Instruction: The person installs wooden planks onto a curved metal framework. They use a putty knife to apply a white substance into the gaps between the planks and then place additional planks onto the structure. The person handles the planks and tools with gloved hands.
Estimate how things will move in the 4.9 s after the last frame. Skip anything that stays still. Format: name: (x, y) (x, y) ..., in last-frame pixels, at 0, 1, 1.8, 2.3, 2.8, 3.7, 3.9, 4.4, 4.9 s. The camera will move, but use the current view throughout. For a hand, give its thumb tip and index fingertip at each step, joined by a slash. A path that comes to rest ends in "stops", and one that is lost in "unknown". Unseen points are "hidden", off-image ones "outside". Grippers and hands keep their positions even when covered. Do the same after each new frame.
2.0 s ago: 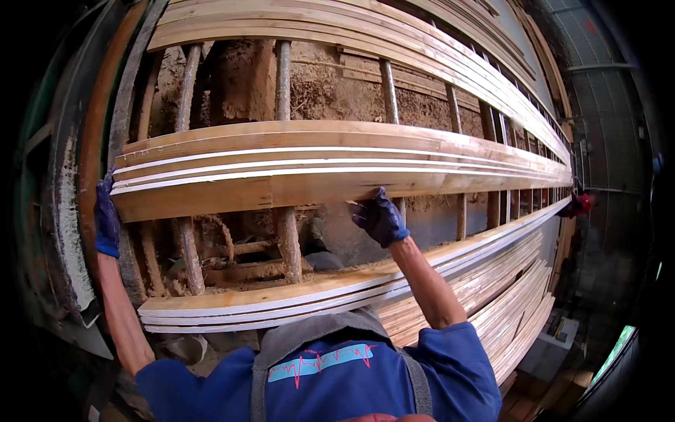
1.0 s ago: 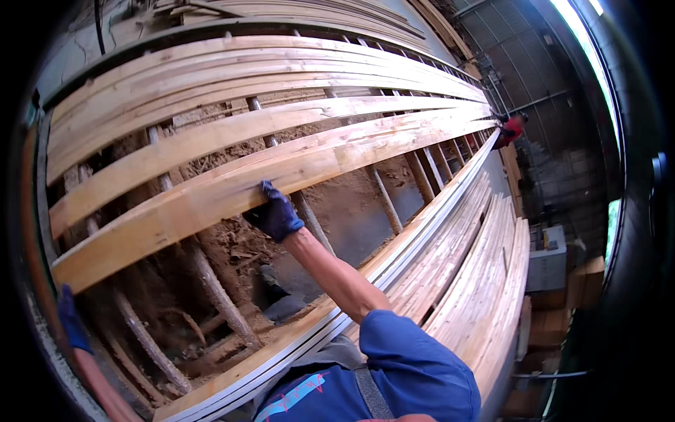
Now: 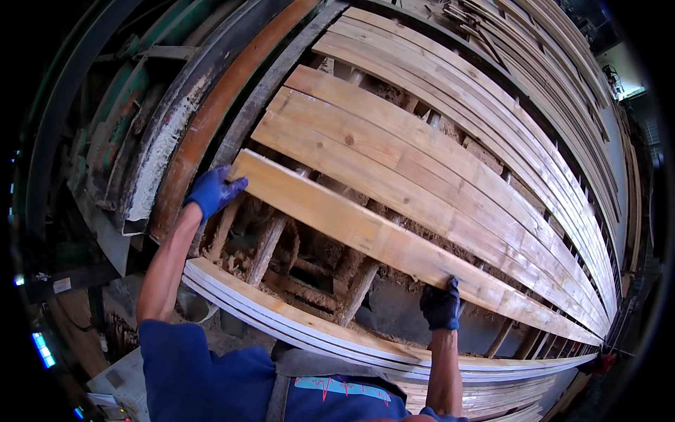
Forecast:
bunch of long glued wooden planks: (390, 243) (426, 259) (463, 274) stops
bunch of long glued wooden planks: (348, 340) (348, 340) (348, 340) (397, 357) (408, 343) (415, 326) (400, 341) (417, 342) (417, 342)
left hand: (246, 182)/(236, 170) (234, 193)/(231, 173) (208, 174)/(208, 159) (172, 269)/(183, 251) (186, 241)/(193, 229) (203, 217)/(207, 201) (186, 240)/(189, 224) (237, 275)/(223, 253) (276, 113)/(270, 116)
right hand: (456, 278)/(445, 273) (449, 280)/(437, 281) (448, 255)/(432, 259) (397, 398)/(389, 399) (408, 372)/(392, 374) (431, 338)/(425, 330) (420, 351)/(415, 347) (405, 371)/(390, 368) (399, 371)/(389, 361)

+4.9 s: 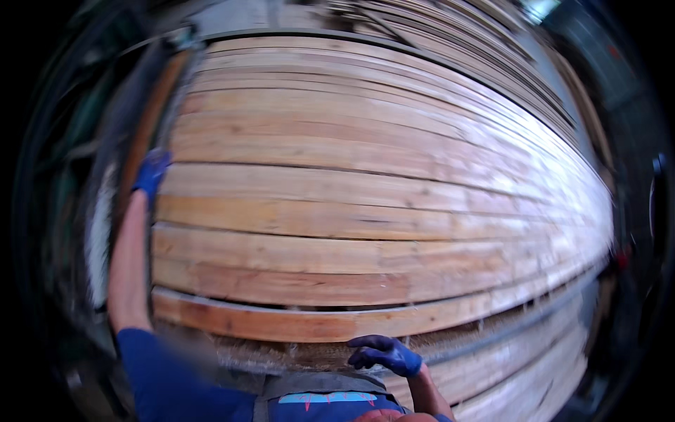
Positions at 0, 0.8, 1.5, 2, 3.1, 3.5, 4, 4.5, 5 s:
long pale wooden plank: (347, 110) (347, 110) (428, 126) (440, 130) hidden hidden hidden hidden hidden
left hand: (169, 152)/(168, 157) (165, 144)/(156, 138) (188, 124)/(183, 112) (265, 110)/(264, 95) (212, 350)/(212, 351) (210, 343)/(210, 344) (212, 374)/(210, 374) (259, 396)/(248, 391) (275, 419)/(281, 417)
right hand: (364, 352)/(353, 345) (361, 333)/(346, 321) (434, 142)/(447, 134) (436, 140)/(451, 132) (350, 356)/(361, 349) (347, 366)/(368, 358) (313, 373)/(322, 363) (255, 388)/(254, 386) (235, 372)/(237, 370)

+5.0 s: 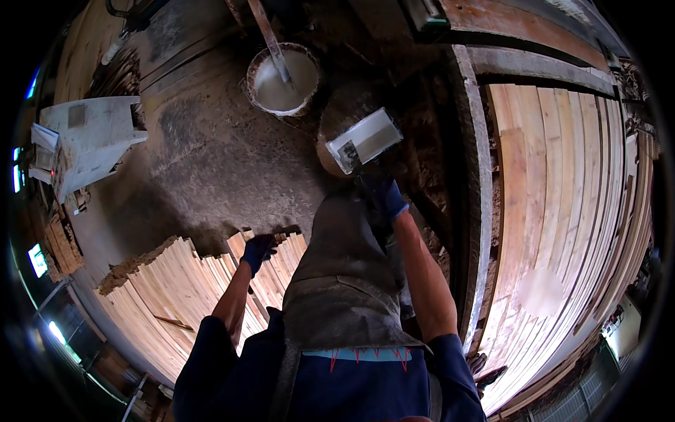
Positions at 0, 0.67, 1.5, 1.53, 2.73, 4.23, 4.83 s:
putty knife: (353, 165) (347, 163) (603, 266) (604, 278) (569, 296) (575, 287) (571, 294)
left hand: (271, 235)/(275, 239) (269, 232)/(275, 234) (294, 99)/(299, 105) (308, 96)/(312, 102) (351, 197)/(340, 198) (337, 195)/(334, 199) (342, 191)/(339, 196)
right hand: (361, 181)/(359, 180) (345, 187)/(344, 177) (576, 296)/(575, 270) (581, 304)/(583, 277) (565, 300)/(561, 300) (573, 292)/(566, 290) (568, 299)/(563, 297)

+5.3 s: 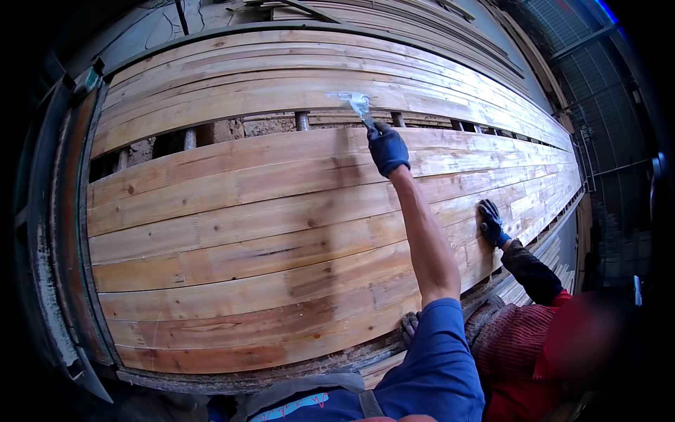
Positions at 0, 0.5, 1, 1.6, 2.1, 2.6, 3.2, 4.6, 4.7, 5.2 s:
putty knife: (365, 115) (372, 117) (368, 115) (364, 114) (347, 107) (387, 111) (340, 95) (420, 97) (424, 103) (409, 121)
left hand: (224, 394)/(230, 394) (225, 391)/(231, 392) (224, 391)/(230, 392) (221, 388)/(228, 389) (222, 388)/(229, 389) (220, 382)/(228, 384) (214, 319)/(197, 319) (212, 320)/(192, 316) stops
right hand: (372, 127)/(373, 128) (375, 130)/(376, 136) (368, 124)/(368, 131) (359, 124)/(361, 133) (328, 115)/(325, 122) (389, 121)/(384, 124) (358, 99)/(350, 96) (434, 101)/(431, 100) (436, 110)/(433, 108) (423, 127)/(416, 133)

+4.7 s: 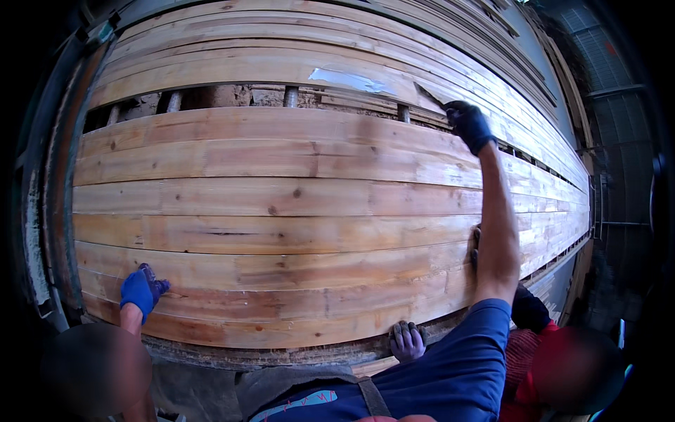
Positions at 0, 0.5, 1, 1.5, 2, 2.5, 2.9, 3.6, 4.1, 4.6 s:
putty knife: (433, 99) (411, 115) (392, 109) (413, 116) (403, 113) (414, 103) (389, 103) (393, 102) (384, 106) (385, 108)
right hand: (446, 109)/(443, 107) (426, 126)/(418, 130) (401, 120)/(394, 124) (425, 132)/(422, 127) (411, 138)/(410, 135) (425, 123)/(422, 116) (398, 124)/(399, 122) (403, 122)/(404, 117) (394, 131)/(396, 124) (397, 133)/(394, 124)

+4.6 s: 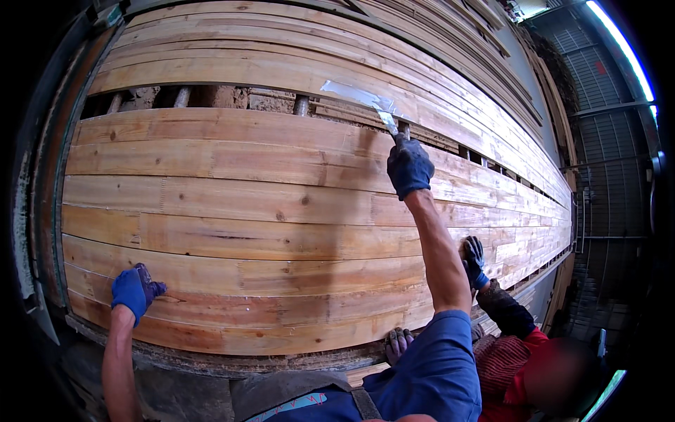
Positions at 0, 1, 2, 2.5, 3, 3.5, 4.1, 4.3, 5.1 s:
putty knife: (390, 124) (389, 125) (393, 124) (396, 121) (358, 111) (427, 130) (381, 115) (433, 123) (385, 104)
right hand: (400, 149)/(398, 140) (399, 148)/(398, 141) (400, 144)/(399, 142) (402, 137)/(400, 135) (369, 127)/(364, 120) (444, 147)/(435, 136) (405, 120)/(395, 118) (449, 136)/(442, 127) (407, 109)/(397, 108)

